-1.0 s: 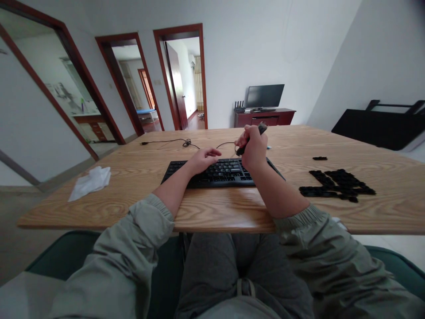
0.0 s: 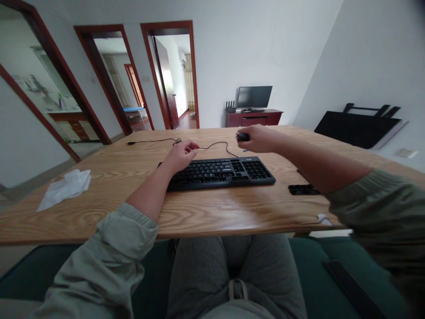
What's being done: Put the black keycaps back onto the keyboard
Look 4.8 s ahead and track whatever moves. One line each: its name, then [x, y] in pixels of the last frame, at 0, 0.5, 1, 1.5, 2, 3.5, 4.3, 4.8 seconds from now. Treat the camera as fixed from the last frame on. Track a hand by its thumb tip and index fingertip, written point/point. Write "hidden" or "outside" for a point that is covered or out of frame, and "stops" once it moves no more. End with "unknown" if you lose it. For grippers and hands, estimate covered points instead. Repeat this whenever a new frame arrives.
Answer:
black keycap puller tool: [244, 137] [301, 151] [295, 148] [299, 144] [240, 143] [227, 156] stops
left hand: [197, 151]/[198, 150] [200, 152]/[200, 152] [200, 153]/[201, 152] [199, 152]/[200, 151] [180, 159]/[179, 160] [212, 178]/[210, 168] [211, 174]/[208, 169] [208, 178]/[212, 178]
right hand: [241, 145]/[241, 145] [299, 159]/[300, 159] [293, 155]/[297, 156] [294, 151]/[298, 151] [235, 136]/[237, 145] [218, 158]/[222, 162] [219, 155]/[225, 162] [221, 151]/[229, 162]

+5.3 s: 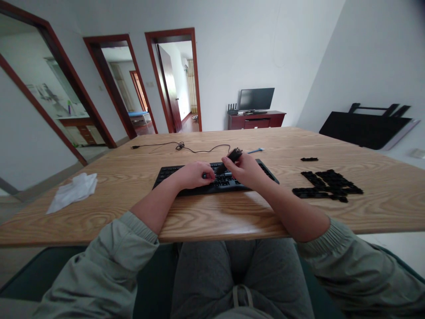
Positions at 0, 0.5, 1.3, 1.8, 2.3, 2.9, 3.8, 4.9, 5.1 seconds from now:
right hand: [222, 159]/[231, 169] [214, 160]/[222, 165] [216, 161]/[226, 168] [217, 161]/[228, 169] [216, 162]/[227, 168] [215, 155]/[223, 161] [219, 156]/[224, 162] [221, 155]/[223, 157] [217, 151]/[221, 158]

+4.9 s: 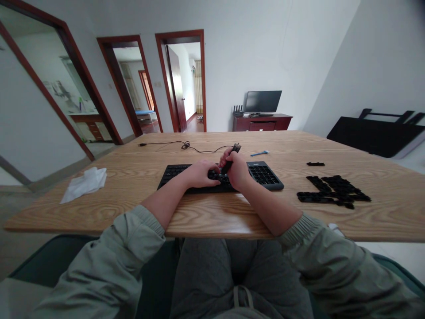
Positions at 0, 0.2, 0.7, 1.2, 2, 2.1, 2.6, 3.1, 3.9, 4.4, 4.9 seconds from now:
black keycap puller tool: [230, 159] [231, 157] [228, 162] [244, 147] [230, 156] [230, 157] [236, 160] [237, 159] [238, 163] [234, 160] [231, 157]
right hand: [227, 155]/[229, 157] [224, 151]/[227, 158] [224, 149]/[225, 157] [236, 135]/[240, 146] [224, 147]/[224, 155] [223, 148]/[223, 156] [229, 151]/[228, 162] [227, 153]/[230, 163] [227, 164]/[228, 168] [223, 164]/[225, 166] [221, 157]/[225, 164]

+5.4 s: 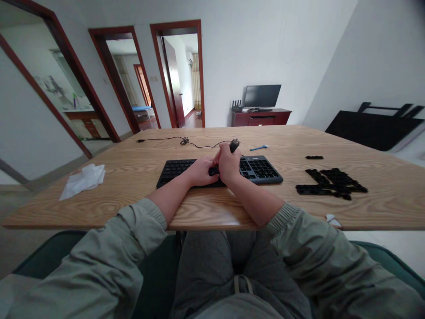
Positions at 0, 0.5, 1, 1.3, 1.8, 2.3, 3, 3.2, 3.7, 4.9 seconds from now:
black keycap puller tool: [228, 153] [231, 152] [257, 140] [253, 154] [248, 175] [305, 147] [313, 133] [293, 157] [253, 160] [236, 159]
small black keycap: hidden hidden [217, 153] [232, 154] hidden hidden [305, 157] hidden hidden hidden
left hand: [219, 177]/[224, 173] [220, 176]/[224, 172] [220, 154]/[220, 151] [237, 155]/[227, 149] [244, 179]/[240, 162] [232, 165]/[231, 154] [231, 165]/[232, 158] [248, 185]/[249, 162] [238, 175]/[233, 172] [188, 162]/[185, 164]
right hand: [221, 144]/[222, 154] [225, 138]/[227, 149] [238, 142]/[238, 142] [242, 161]/[230, 150] [248, 182]/[238, 180] [302, 155]/[301, 155] [301, 137]/[301, 144] [285, 154]/[276, 146] [239, 165]/[238, 163] [219, 159]/[226, 166]

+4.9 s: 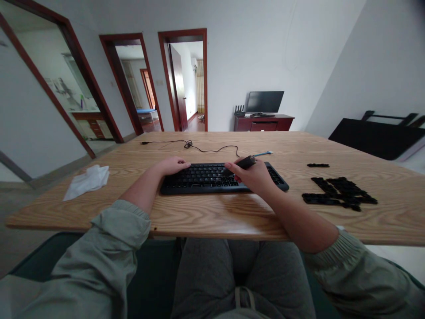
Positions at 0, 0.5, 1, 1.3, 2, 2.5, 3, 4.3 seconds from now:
black keycap puller tool: [242, 165] [242, 166] [241, 166] [243, 163] [240, 161] [242, 162] [241, 162] [224, 156]
left hand: [191, 165]/[188, 167] [208, 174]/[207, 168] [215, 180]/[218, 181] [216, 179]/[220, 180] [217, 179]/[219, 180] [217, 179]/[219, 180] [217, 179]/[218, 180] [214, 179]/[215, 180]
right hand: [224, 164]/[230, 171] [223, 167]/[228, 170] [223, 167]/[226, 171] [225, 162]/[233, 174] [225, 159]/[235, 174] [227, 160]/[233, 171] [226, 160]/[234, 173] [212, 158]/[219, 161]

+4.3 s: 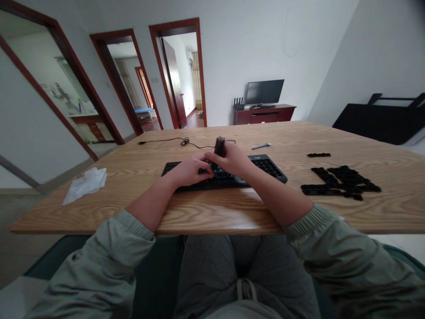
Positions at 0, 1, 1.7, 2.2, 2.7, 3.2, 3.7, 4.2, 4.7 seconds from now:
black keycap puller tool: [218, 152] [237, 155] [228, 151] [230, 151] [230, 154] [230, 156] [226, 155] stops
right hand: [206, 155]/[214, 158] [222, 159]/[229, 165] [217, 159]/[222, 162] [215, 159]/[224, 166] [215, 160]/[224, 162] [215, 163]/[225, 166] [214, 165]/[220, 167] [217, 164]/[219, 163] [215, 160]/[216, 159]

